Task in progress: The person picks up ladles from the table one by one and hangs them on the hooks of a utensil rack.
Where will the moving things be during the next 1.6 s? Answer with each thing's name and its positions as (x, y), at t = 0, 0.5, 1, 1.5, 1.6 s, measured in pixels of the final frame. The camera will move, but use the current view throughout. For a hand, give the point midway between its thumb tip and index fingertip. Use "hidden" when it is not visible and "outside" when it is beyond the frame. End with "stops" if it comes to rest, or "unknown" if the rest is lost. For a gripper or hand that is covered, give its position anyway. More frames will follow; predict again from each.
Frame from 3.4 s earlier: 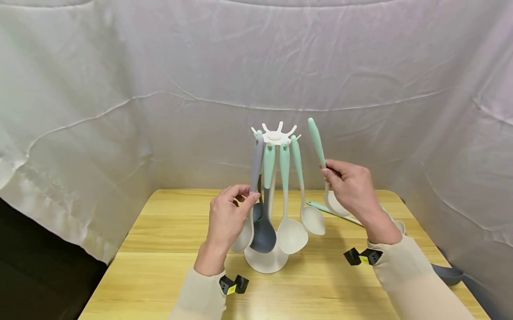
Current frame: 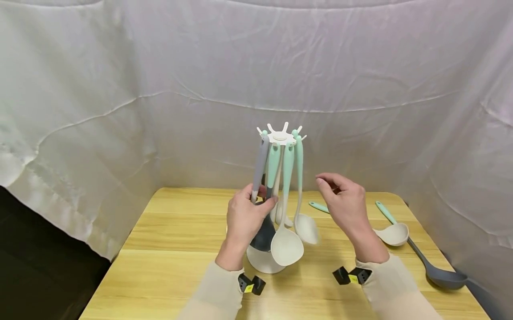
right hand: (318, 179) (321, 190) (322, 195) (325, 199) unknown

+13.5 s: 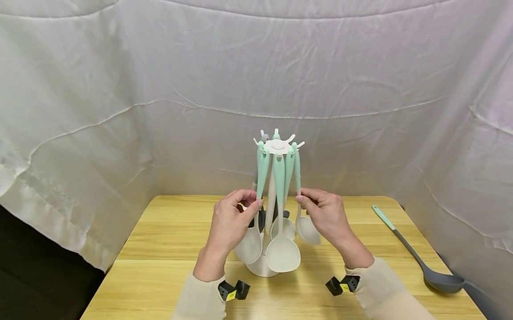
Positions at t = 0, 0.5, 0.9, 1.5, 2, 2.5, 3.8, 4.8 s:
right hand: (297, 195) (295, 195) (295, 195) (312, 194) (345, 199) (382, 216) (403, 235) unknown

